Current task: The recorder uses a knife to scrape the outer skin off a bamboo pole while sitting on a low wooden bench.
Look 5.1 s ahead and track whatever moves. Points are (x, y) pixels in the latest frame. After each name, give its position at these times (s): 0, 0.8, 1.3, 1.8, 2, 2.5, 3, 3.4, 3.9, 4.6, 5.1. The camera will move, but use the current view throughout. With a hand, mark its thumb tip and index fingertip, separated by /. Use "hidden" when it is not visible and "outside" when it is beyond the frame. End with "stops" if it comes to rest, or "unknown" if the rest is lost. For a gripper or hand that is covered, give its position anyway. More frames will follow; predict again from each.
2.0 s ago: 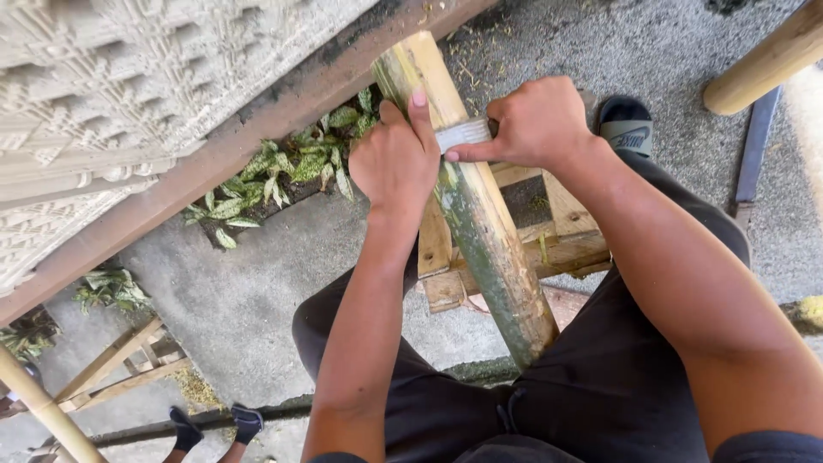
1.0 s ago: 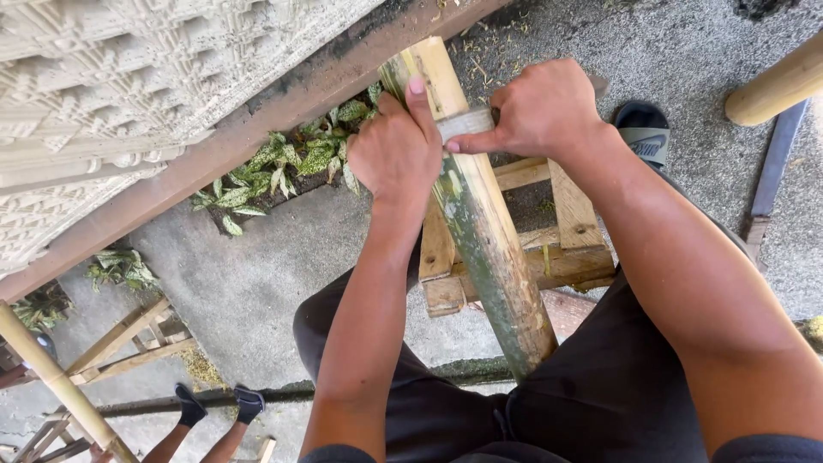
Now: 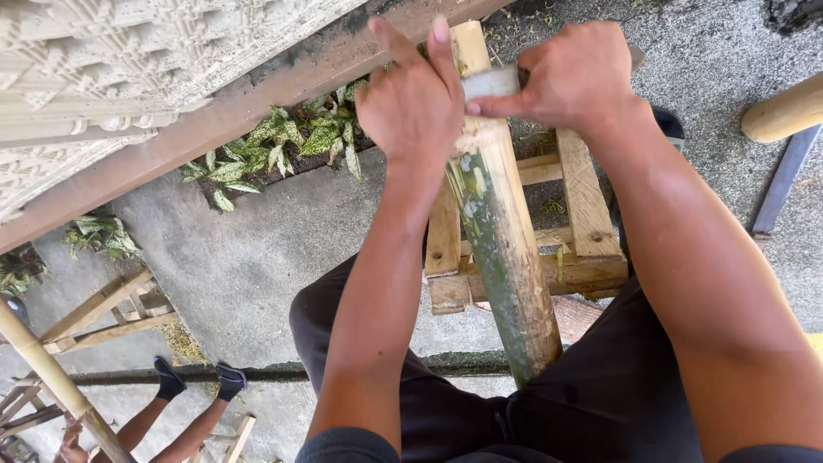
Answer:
steel knife: (498, 82) (493, 52) (495, 59) outside (503, 86) (500, 93) (496, 87) (493, 80) (487, 64) (492, 46) (489, 53)
left hand: (437, 27)/(374, 20) (431, 7)/(393, 23) outside/(390, 5) outside/(419, 13) (455, 21)/(402, 14) (441, 41)/(405, 67) (440, 31)/(375, 39) (435, 20)/(373, 28) (428, 15)/(375, 25) outside/(378, 14) outside/(384, 8)
right hand: (479, 118)/(546, 90) (473, 91)/(535, 61) (478, 90)/(544, 63) unknown

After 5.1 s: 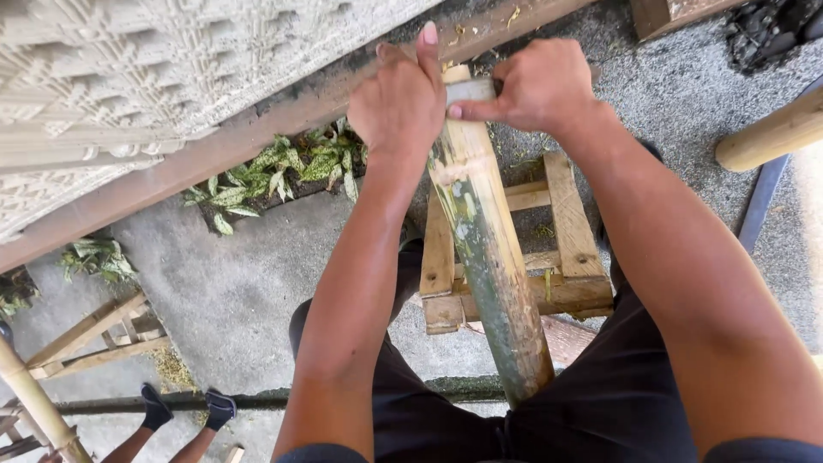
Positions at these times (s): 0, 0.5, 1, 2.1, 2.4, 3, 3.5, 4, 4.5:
steel knife: (477, 90) (484, 181) (487, 182) (489, 161) (487, 155) (488, 149) (490, 148) (496, 160) (474, 128)
left hand: (427, 34)/(383, 47) (440, 133)/(404, 129) (434, 152)/(416, 138) (434, 126)/(414, 118) (433, 116)/(409, 108) (434, 121)/(409, 113) (436, 115)/(409, 109) (439, 118)/(400, 105) (418, 91)/(388, 85)
right hand: (456, 121)/(516, 99) (465, 206)/(526, 190) (470, 213)/(537, 186) (470, 194)/(546, 175) (465, 187)/(542, 169) (468, 187)/(543, 163) (474, 184)/(548, 161) (473, 186)/(546, 162) (452, 163)/(531, 142)

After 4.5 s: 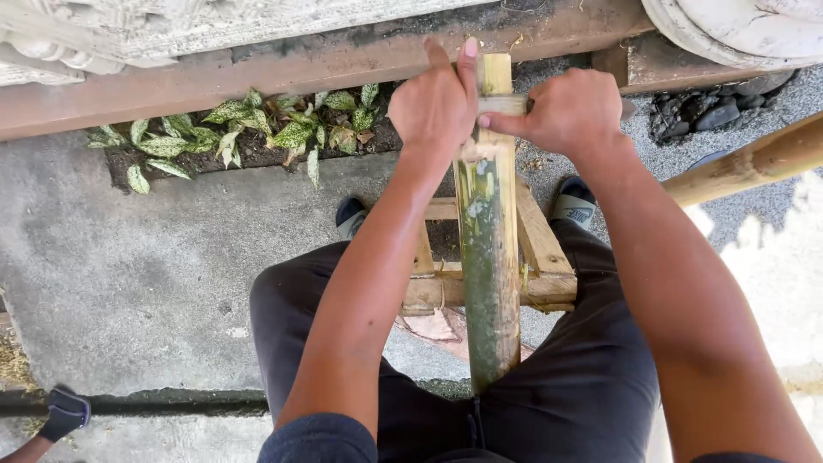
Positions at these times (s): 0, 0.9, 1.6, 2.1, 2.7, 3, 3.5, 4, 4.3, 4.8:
steel knife: (508, 105) (507, 103) (510, 94) (507, 74) (520, 136) (513, 104) (510, 94) (511, 110) (516, 138) (514, 148)
left hand: (471, 56)/(429, 45) (471, 45)/(432, 40) (471, 24)/(447, 49) (468, 21)/(446, 56) (492, 76)/(446, 64) (479, 49)/(428, 32) (476, 42)/(423, 24) (480, 51)/(424, 30) (484, 83)/(428, 63) (483, 95)/(430, 75)
right hand: (483, 132)/(550, 131) (485, 123)/(552, 127) (485, 111)/(550, 105) (487, 105)/(558, 108) (496, 153)/(562, 161) (484, 132)/(550, 133) (486, 124)/(551, 121) (488, 134)/(552, 125) (493, 160)/(553, 150) (493, 171)/(556, 161)

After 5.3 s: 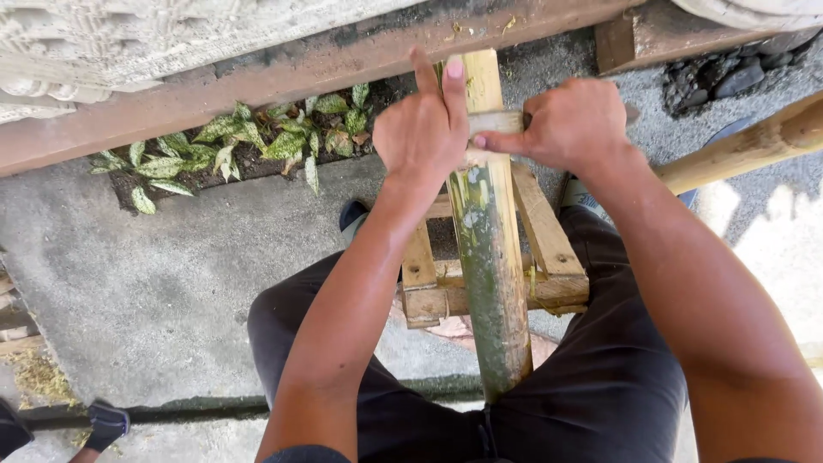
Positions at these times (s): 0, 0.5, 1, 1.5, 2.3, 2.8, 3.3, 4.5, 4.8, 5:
steel knife: (502, 122) (499, 72) (497, 64) (499, 82) (504, 131) (494, 91) (500, 134) (559, 83) (593, 82) (578, 84)
partly scraped green bamboo pole: (487, 226) (487, 226) (487, 226) (487, 226) (487, 226) (487, 226) (487, 226) (486, 240) (480, 243) (476, 246)
left hand: (456, 67)/(411, 49) (450, 15)/(406, 10) (447, 7)/(401, 3) (455, 23)/(405, 16) (470, 72)/(418, 52) (449, 25)/(398, 17) (477, 138)/(447, 63) (490, 121)/(399, 60) (443, 52)/(375, 3) (444, 68)/(370, 22)
right hand: (479, 149)/(545, 134) (476, 106)/(547, 95) (474, 102)/(545, 90) (477, 112)/(544, 98) (479, 156)/(545, 145) (472, 122)/(536, 104) (495, 152)/(542, 166) (554, 131)/(561, 169) (583, 124)/(577, 171) (570, 129)/(576, 171)

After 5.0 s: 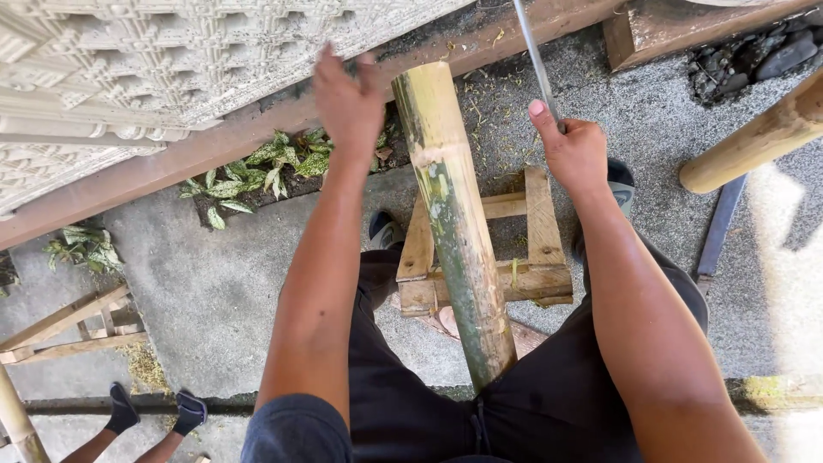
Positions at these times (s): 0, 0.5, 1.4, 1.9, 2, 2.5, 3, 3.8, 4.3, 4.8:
steel knife: (538, 64) (522, 64) (478, 117) (454, 143) (458, 155) (498, 306) (499, 253) (502, 247) (509, 249) (506, 238)
partly scraped green bamboo pole: (458, 228) (457, 221) (467, 206) stops
left hand: (402, 66)/(340, 38) (429, 53)/(365, 9) (370, 187)/(362, 209) (414, 121)/(400, 110) (419, 136)/(406, 122) (468, 296)/(448, 261) (466, 230)/(439, 204) (468, 221)/(439, 198) (475, 224)/(439, 200) (476, 215)/(436, 189)
right hand: (533, 108)/(554, 149) (533, 102)/(549, 146) (491, 147)/(532, 164) (440, 171)/(499, 153) (446, 185)/(505, 171) (486, 312)/(529, 299) (486, 271)/(535, 257) (485, 271)/(535, 255) (490, 270)/(541, 253) (491, 264)/(542, 247)

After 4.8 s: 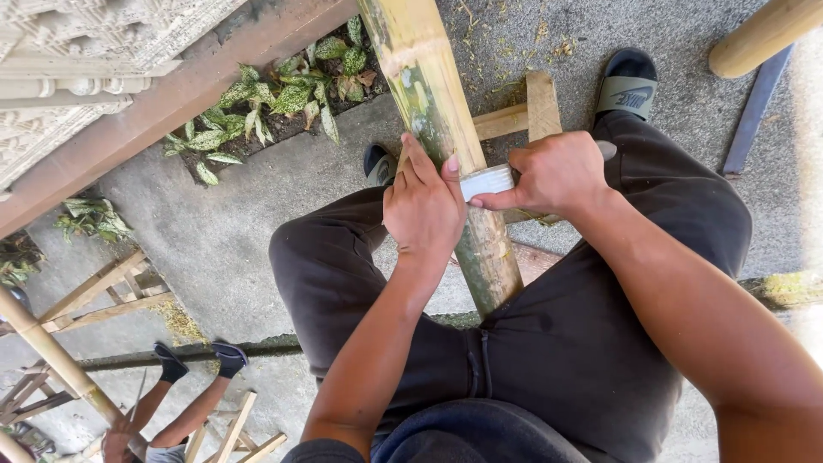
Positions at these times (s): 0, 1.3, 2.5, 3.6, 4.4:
steel knife: (491, 180) (485, 160) (485, 159) (465, 121) (478, 160)
left hand: (452, 158)/(403, 132) (443, 132)/(394, 110) (445, 130)/(396, 105) (418, 88)/(399, 105) (437, 128)/(407, 132)
right hand: (477, 210)/(536, 184) (468, 192)/(527, 164) (467, 188)/(525, 165) (451, 148)/(510, 118) (465, 189)/(520, 160)

